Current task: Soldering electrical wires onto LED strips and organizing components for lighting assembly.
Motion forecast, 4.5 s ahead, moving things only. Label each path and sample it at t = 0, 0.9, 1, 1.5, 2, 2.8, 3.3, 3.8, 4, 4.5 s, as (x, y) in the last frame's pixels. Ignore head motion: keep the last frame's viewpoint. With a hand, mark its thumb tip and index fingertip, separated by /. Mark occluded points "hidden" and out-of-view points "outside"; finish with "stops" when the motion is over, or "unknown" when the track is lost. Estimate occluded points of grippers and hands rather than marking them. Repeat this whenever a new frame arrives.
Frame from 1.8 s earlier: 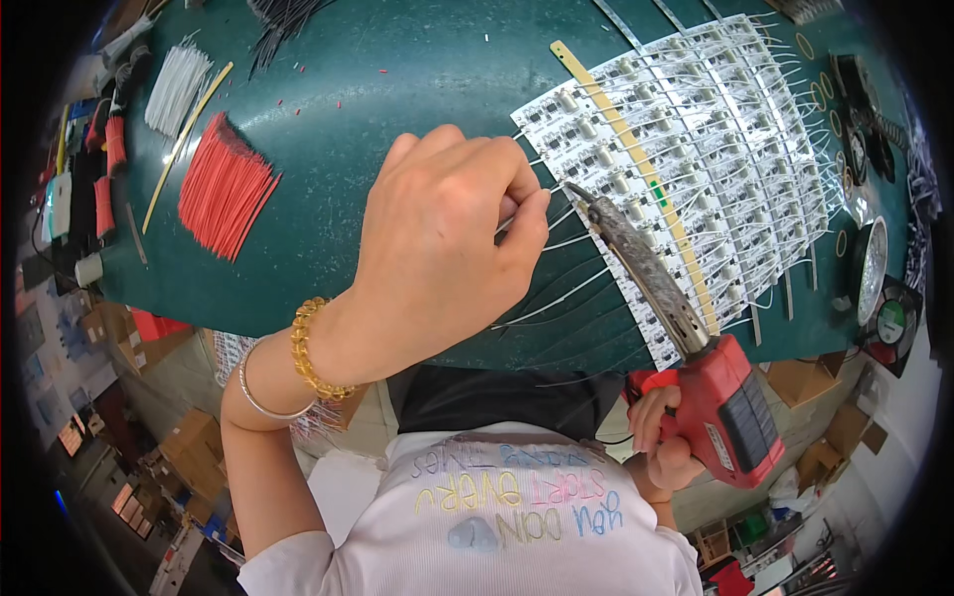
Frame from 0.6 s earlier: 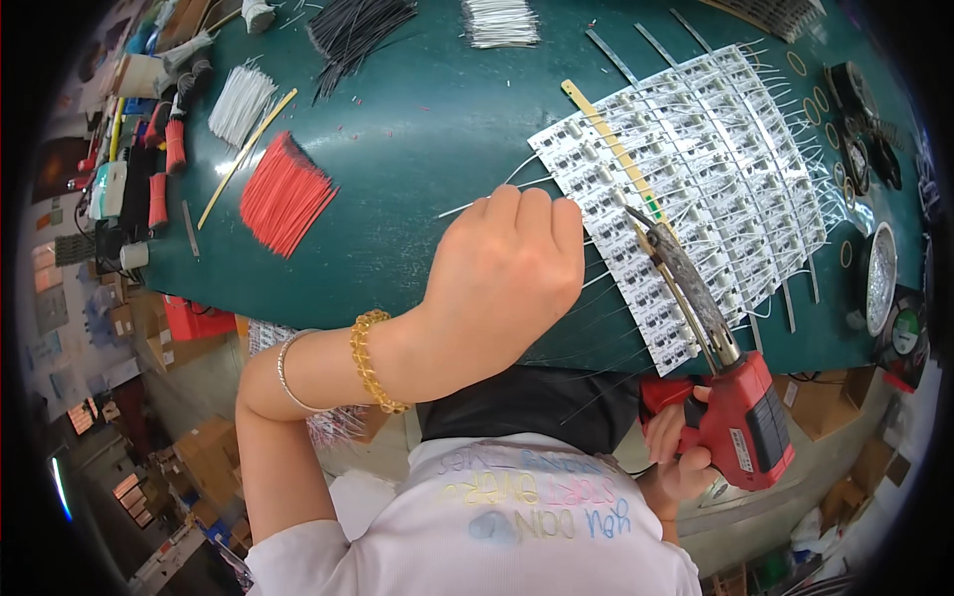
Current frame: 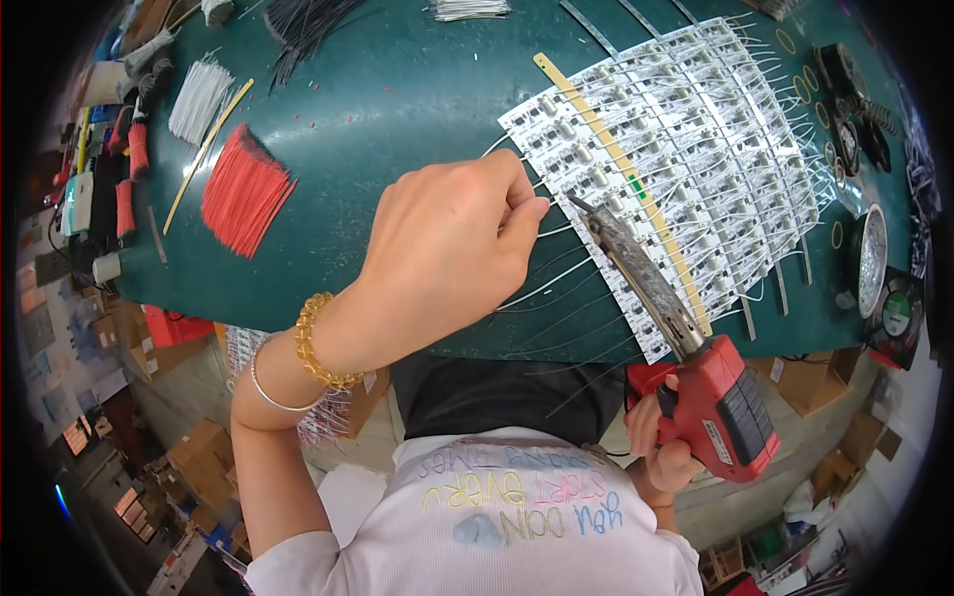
red soldering gun: (713, 390) (721, 396) (720, 396) (724, 404) (721, 393) (723, 396) (737, 403) (737, 411) (738, 409) (730, 408)
white wire: (525, 216) (519, 234) (521, 235) (522, 233) (523, 231) (524, 229) (542, 217) (542, 217) (542, 217) (550, 211)
left hand: (530, 207)/(505, 214) (532, 214)/(522, 220) (533, 215)/(523, 221) (535, 215)/(520, 222) (536, 215)/(521, 223) (534, 213)/(519, 220) (520, 257)/(534, 242) (518, 244)/(525, 233) (528, 241)/(521, 243) (548, 222)/(518, 234)
right hand: (666, 463)/(672, 366) (671, 467)/(676, 369) (673, 470)/(674, 369) (667, 474)/(679, 376) (669, 467)/(673, 369) (672, 470)/(677, 365) (696, 471)/(690, 368) (697, 474)/(693, 376) (700, 473)/(693, 374) (685, 477)/(683, 377)

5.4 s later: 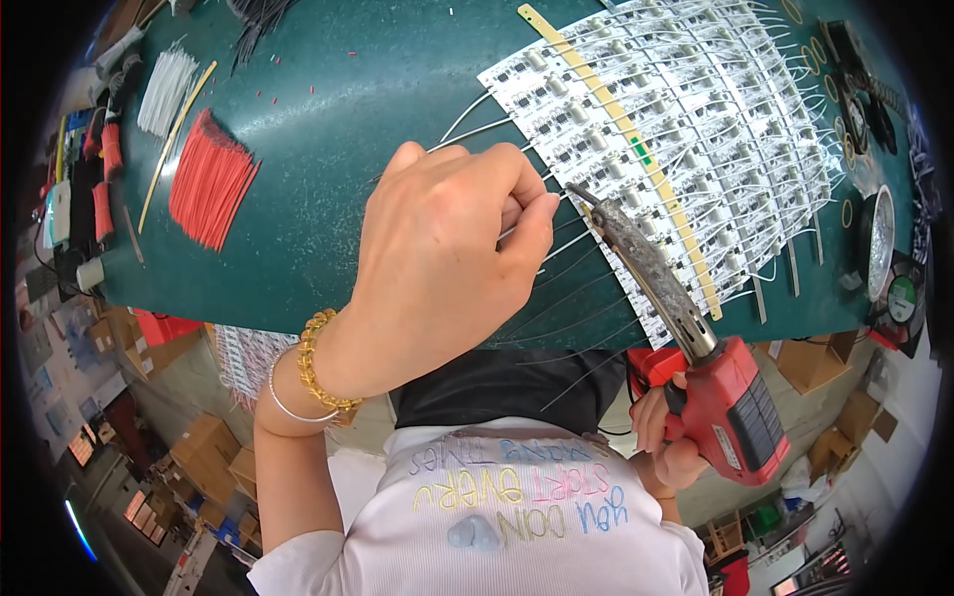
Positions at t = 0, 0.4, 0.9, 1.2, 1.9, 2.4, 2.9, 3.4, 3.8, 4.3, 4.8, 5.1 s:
red soldering gun: (724, 393) (726, 400) (734, 404) (737, 407) (729, 400) (734, 404) (748, 407) (750, 406) (733, 405) (730, 402) (725, 407) (731, 410)
white wire: (522, 222) (523, 221) (529, 230) (527, 229) (543, 215) (547, 210) (544, 168) stops
white wire: hidden hidden hidden hidden hidden hidden hidden (558, 196) (558, 201) (560, 199) (570, 232) (571, 232)
left hand: (537, 203)/(521, 211) (533, 207)/(524, 212) (536, 212)/(526, 220) (535, 212)/(524, 220) (543, 205)/(523, 222) (544, 198)/(521, 222) (524, 211)/(521, 209) (526, 224)/(536, 221) (547, 219)/(537, 227) (545, 221)/(539, 232) (546, 224)/(539, 240) (545, 224)/(537, 240)
right hand: (674, 469)/(673, 355) (677, 478)/(682, 363) (687, 485)/(682, 389) (683, 477)/(681, 378) (677, 475)/(676, 378) (686, 476)/(686, 374) (711, 475)/(673, 430) (706, 472)/(693, 378) (692, 469)/(676, 404) (685, 473)/(686, 368) (681, 480)/(686, 373) (688, 482)/(679, 396)

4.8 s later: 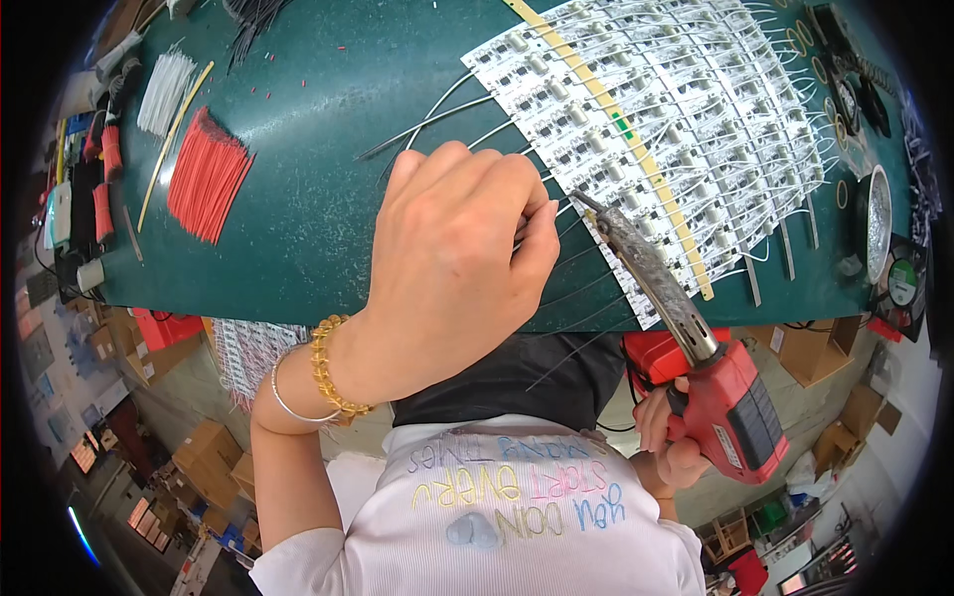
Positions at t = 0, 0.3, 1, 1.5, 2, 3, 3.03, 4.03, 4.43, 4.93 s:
red soldering gun: (724, 393) (731, 396) (733, 395) (739, 398) (734, 400) (725, 395) (725, 395) (752, 377) (739, 381) (736, 390)
white wire: (556, 213) (557, 213) (557, 212) (556, 214) (560, 207) (551, 213) (551, 212) (478, 204) stops
left hand: (533, 208)/(524, 222) (531, 207)/(523, 222) (530, 208)/(522, 223) (531, 209)/(525, 219) (530, 220)/(537, 210) (534, 209)/(536, 205) (534, 209)/(536, 206) (361, 138)/(350, 123) (178, 89)/(167, 88) (165, 93)/(159, 100)
right hand: (681, 470)/(683, 361) (689, 472)/(677, 384) (693, 470)/(680, 369) (701, 466)/(680, 390) (695, 472)/(683, 363) (680, 463)/(677, 389) (682, 463)/(675, 394) (716, 444)/(706, 348) (696, 445)/(695, 351) (689, 453)/(671, 386)

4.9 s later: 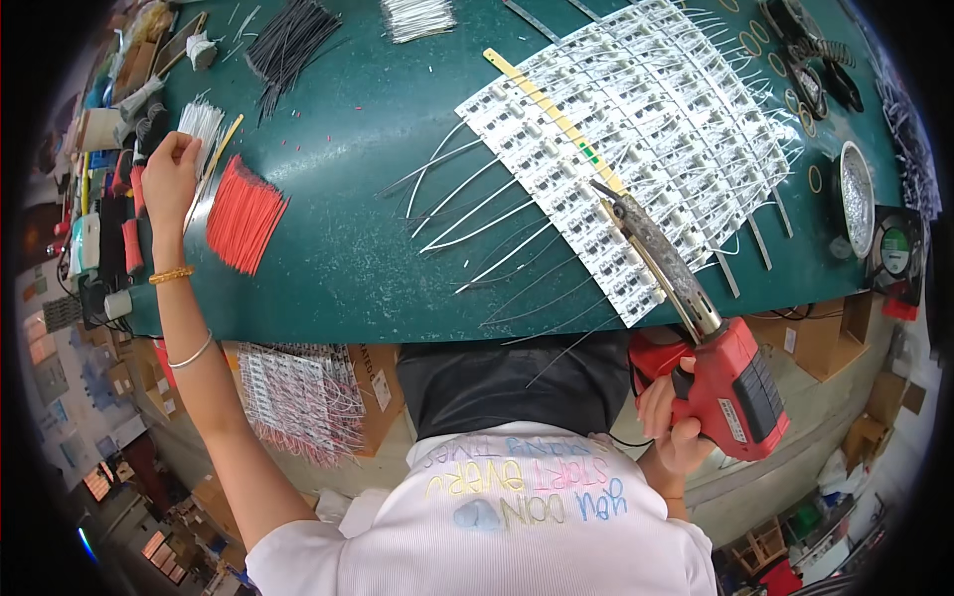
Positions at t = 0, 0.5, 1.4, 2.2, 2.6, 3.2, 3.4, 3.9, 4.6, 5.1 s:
red soldering gun: (727, 372) (731, 374) (747, 398) (716, 428) (727, 426) (743, 437) (740, 438) (726, 433) (727, 436) (729, 456)
small bunch of white wires: (195, 155) (175, 162) (525, 264) (541, 266) (542, 263) (561, 283) (563, 286) (559, 288) (560, 286) (575, 308)
left hand: (193, 139)/(187, 145) (182, 146)/(184, 144) (520, 267)/(504, 276) (532, 268)/(527, 281) (532, 268)/(527, 280) (549, 293)/(543, 297) (550, 292)/(544, 303) (545, 293)/(541, 309) (546, 295)/(540, 309) (555, 315)/(556, 319)
right hand: (688, 434)/(668, 379) (692, 435)/(683, 347) (707, 456)/(688, 386) (656, 452)/(662, 453) (669, 468)/(670, 450) (684, 484)/(684, 441) (685, 487)/(684, 436) (685, 487)/(678, 418) (679, 490)/(675, 438) (670, 502)/(685, 437)

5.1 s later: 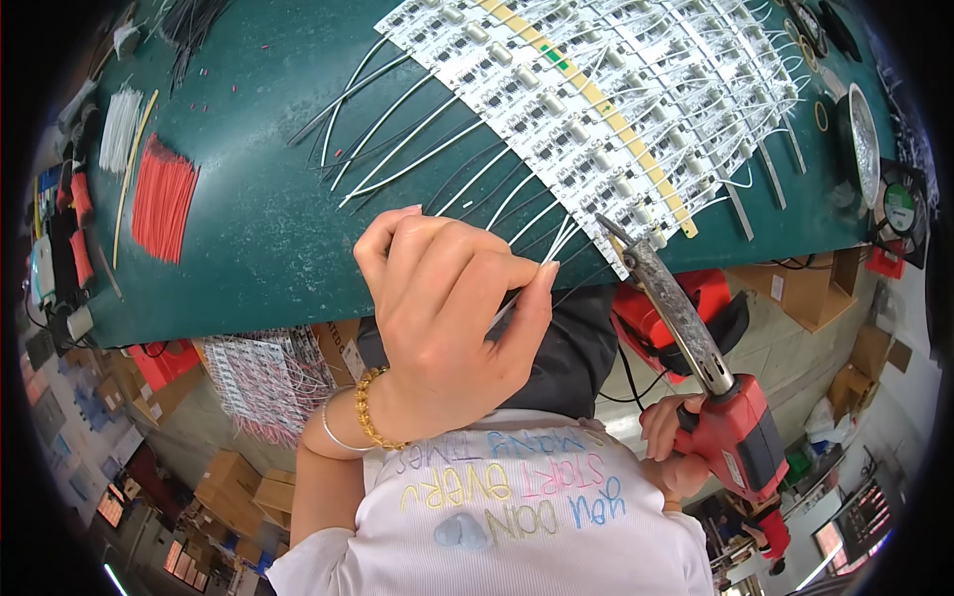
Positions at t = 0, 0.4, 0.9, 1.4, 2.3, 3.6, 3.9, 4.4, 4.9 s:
red soldering gun: (733, 425) (722, 423) (723, 421) (768, 423) (781, 433) (727, 433) (735, 437) (731, 441) (737, 446)
small bunch of white wires: (547, 259) (547, 258) (546, 257) (538, 255) (571, 278) (572, 277) (574, 278) (597, 289) (596, 288)
left hand: (522, 270)/(523, 276) (526, 268)/(527, 278) (527, 265)/(525, 277) (522, 269)/(518, 279) (549, 281)/(553, 285) (546, 281)/(547, 283) (545, 280)/(551, 283) (567, 293)/(574, 296) unknown
right hand: (670, 477)/(683, 402) (647, 449)/(662, 421) (667, 457)/(675, 402) (725, 471)/(742, 375) (744, 487)/(749, 388) (677, 433)/(681, 419) (693, 472)/(691, 417) (703, 496)/(697, 413) (688, 460)/(684, 431)

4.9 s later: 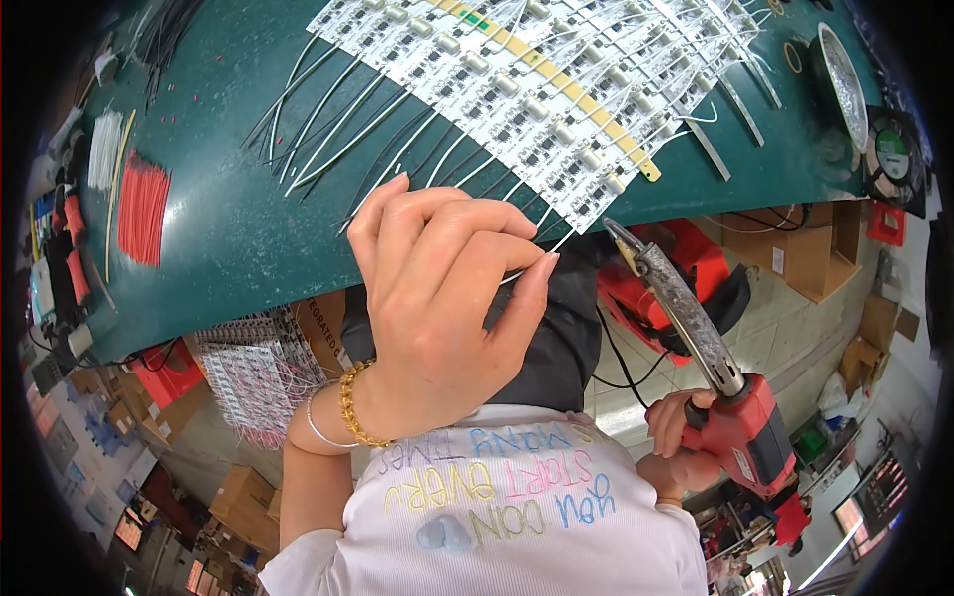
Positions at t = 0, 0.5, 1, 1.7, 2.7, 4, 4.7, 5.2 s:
red soldering gun: (741, 423) (746, 414) (744, 410) (756, 405) (743, 414) (750, 416) (760, 409) (734, 396)
small bunch of white wires: (550, 249) (549, 248) (549, 248) hidden (568, 245) (572, 235) (556, 254) (556, 254)
right hand: (687, 440)/(683, 410) (705, 482)/(699, 396) (712, 487)/(703, 384) (725, 471)/(708, 366) (721, 483)/(711, 370) (723, 481)/(701, 383) (728, 482)/(713, 367) (699, 442)/(689, 391)

